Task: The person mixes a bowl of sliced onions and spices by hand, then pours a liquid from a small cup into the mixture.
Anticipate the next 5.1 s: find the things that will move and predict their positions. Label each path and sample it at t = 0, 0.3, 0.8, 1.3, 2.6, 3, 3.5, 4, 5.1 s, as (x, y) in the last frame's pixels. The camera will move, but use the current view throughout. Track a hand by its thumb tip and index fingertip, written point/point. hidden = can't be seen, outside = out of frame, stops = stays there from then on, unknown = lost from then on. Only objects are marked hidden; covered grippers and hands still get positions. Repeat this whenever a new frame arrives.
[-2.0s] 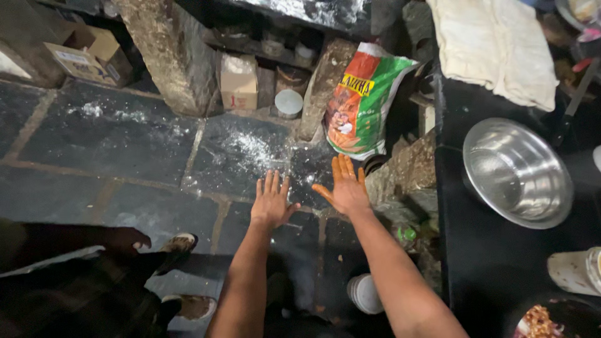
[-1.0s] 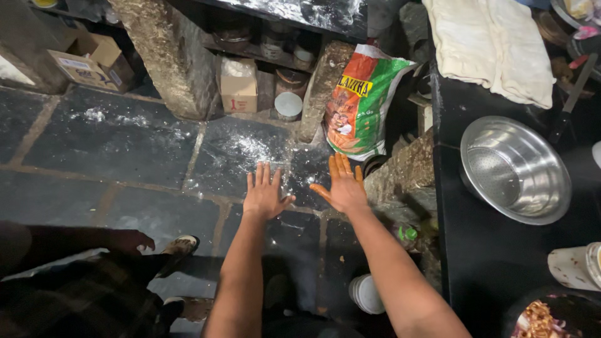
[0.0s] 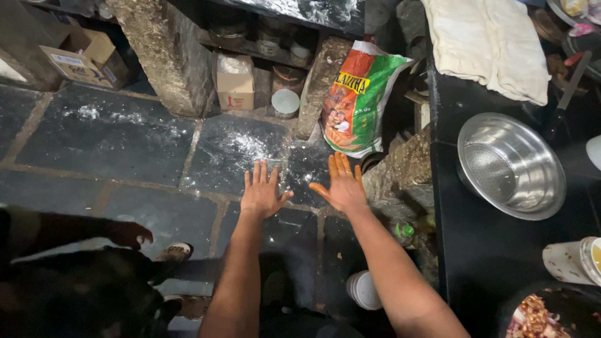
large black mixing bowl: (552, 315) (552, 315) (552, 315) (552, 315) outside outside outside outside outside
spiced sliced onions: (535, 318) (535, 318) (535, 318) (535, 318) outside outside outside outside outside
left hand: (292, 192)/(274, 165) (291, 193)/(274, 164) (293, 194)/(277, 166) (294, 184)/(280, 161) (446, 287)/(440, 295) (474, 318)/(465, 312) (500, 318)/(491, 318) (497, 314)/(490, 316) (471, 314)/(459, 316)
right hand: (310, 186)/(334, 154) (310, 186)/(335, 154) (309, 184)/(336, 152) (320, 186)/(340, 154) outside outside outside outside outside

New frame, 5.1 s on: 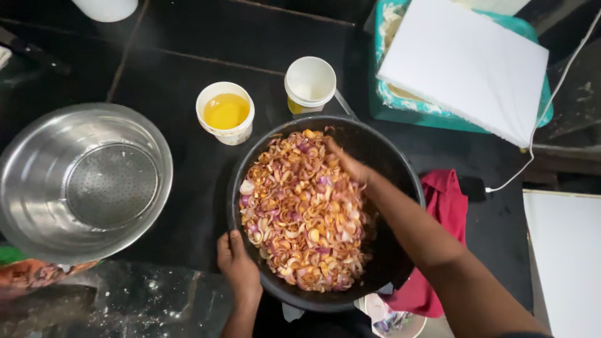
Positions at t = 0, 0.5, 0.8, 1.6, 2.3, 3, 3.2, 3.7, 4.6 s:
spiced sliced onions: (304, 210) (314, 217) (305, 215) (308, 215) (314, 221) (306, 223) (317, 222) (308, 220) (311, 217)
left hand: (232, 234)/(239, 231) (228, 227)/(231, 227) (228, 237)/(237, 243) (229, 240)/(233, 236) (218, 194)/(205, 191) (253, 272)/(245, 267) (243, 248)/(236, 244) (235, 246)/(234, 248) (232, 241)/(241, 245)
right hand: (328, 145)/(318, 152) (341, 169)/(337, 165) (304, 150)/(298, 148) (303, 152)/(301, 139) (331, 183)/(321, 174) (289, 176)/(282, 179) (311, 169)/(301, 175) (269, 146)/(271, 153) (336, 165)/(328, 181)

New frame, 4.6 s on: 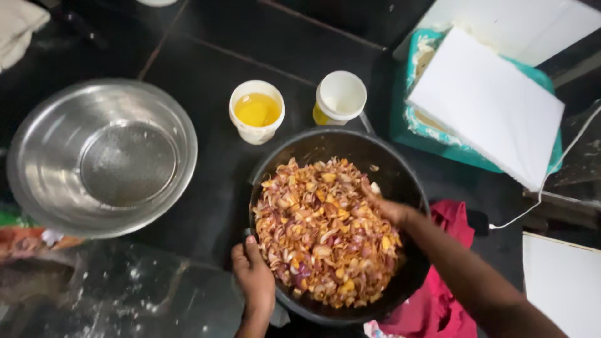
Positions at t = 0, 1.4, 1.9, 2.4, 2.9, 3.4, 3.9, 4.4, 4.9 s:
large black mixing bowl: (340, 225) (335, 231) (330, 233) (335, 225) (335, 228) (340, 230) (340, 230) (335, 232) (332, 228)
spiced sliced onions: (327, 231) (315, 233) (311, 232) (315, 224) (314, 225) (322, 228) (309, 231) (324, 232) (319, 230)
left hand: (248, 240)/(254, 246) (237, 213)/(242, 223) (238, 209)/(240, 219) (251, 170)/(245, 180) (242, 241)/(230, 227) (243, 235)/(232, 222) (236, 234)/(224, 224) (234, 230)/(223, 220) (235, 224)/(225, 215)
right hand: (359, 184)/(345, 199) (360, 180)/(351, 185) (336, 209)/(321, 209) (348, 206)/(349, 198) (353, 184)/(357, 165) (348, 187)/(342, 187) (282, 175)/(279, 172) (336, 175)/(338, 167) (361, 172)/(346, 190)

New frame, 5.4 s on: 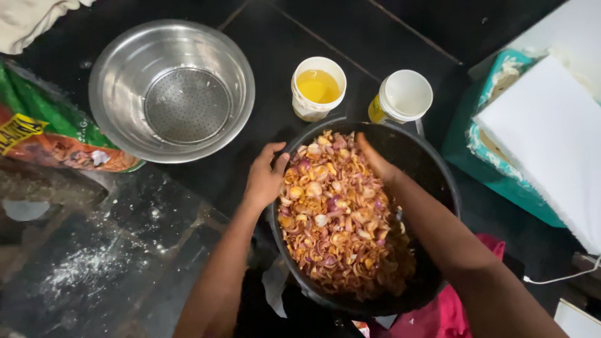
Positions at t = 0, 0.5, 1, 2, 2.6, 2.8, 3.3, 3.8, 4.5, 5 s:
large black mixing bowl: (363, 216) (365, 230) (367, 232) (371, 224) (373, 223) (372, 221) (368, 222) (376, 220) (367, 223) (368, 215)
spiced sliced onions: (340, 216) (344, 228) (343, 231) (354, 223) (356, 231) (361, 228) (357, 230) (361, 225) (351, 223) (349, 218)
left hand: (287, 156)/(283, 145) (304, 153)/(294, 135) (279, 250)/(273, 247) (284, 211)/(281, 206) (294, 244)/(287, 238) (292, 237)/(284, 230) (288, 231)/(277, 217) (295, 231)/(281, 210) (276, 220)/(271, 208) (288, 185)/(286, 172)
right hand: (361, 138)/(336, 156) (388, 203)/(387, 209) (342, 169)/(334, 172) (375, 174)/(369, 175) (338, 188)/(339, 165) (372, 187)/(375, 184) (410, 197)/(414, 213) (416, 200)/(389, 206) (392, 181)/(374, 177) (398, 220)/(368, 224)

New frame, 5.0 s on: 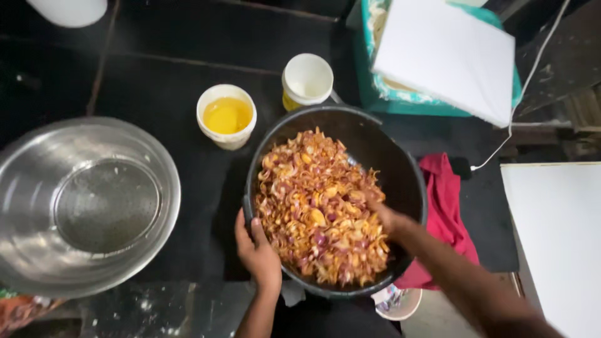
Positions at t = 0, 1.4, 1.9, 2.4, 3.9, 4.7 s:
spiced sliced onions: (320, 209) (323, 210) (332, 204) (322, 209) (319, 218) (318, 222)
left hand: (254, 219)/(244, 207) (247, 191)/(240, 176) (265, 250)/(261, 245) (261, 246)/(262, 250) (252, 236)/(254, 240) (254, 250)/(258, 252)
right hand: (360, 189)/(338, 204) (355, 211)/(343, 196) (356, 210)/(351, 193) (334, 171)/(327, 172) (291, 150)/(286, 154) (278, 174)/(273, 172)

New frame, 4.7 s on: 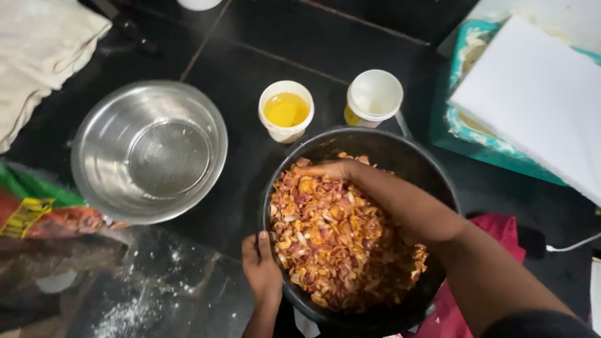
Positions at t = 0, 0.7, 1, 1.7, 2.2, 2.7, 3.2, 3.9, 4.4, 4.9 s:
large black mixing bowl: (360, 230) (350, 234) (341, 235) (346, 231) (346, 232) (343, 233) (335, 234) (340, 230) (341, 233) (334, 236)
spiced sliced onions: (338, 235) (341, 242) (341, 240) (349, 228) (337, 234) (339, 233) (334, 236) (346, 227) (338, 227) (325, 233)
left hand: (265, 238)/(269, 242) (257, 238)/(262, 240) (252, 236)/(257, 239) (257, 236)/(262, 237) (258, 217)/(261, 222) (256, 213)/(259, 217) (253, 215)/(257, 219) (256, 214)/(259, 216) (255, 215)/(259, 216) (251, 216)/(258, 210)
right hand: (312, 176)/(311, 173) (280, 204)/(294, 192) (326, 226)/(337, 218) (352, 218)/(357, 212) (355, 203)/(367, 186) (347, 170)/(354, 161) (290, 235)/(292, 219) (328, 241)/(333, 224) (342, 223)/(346, 209) (330, 219)/(332, 212)

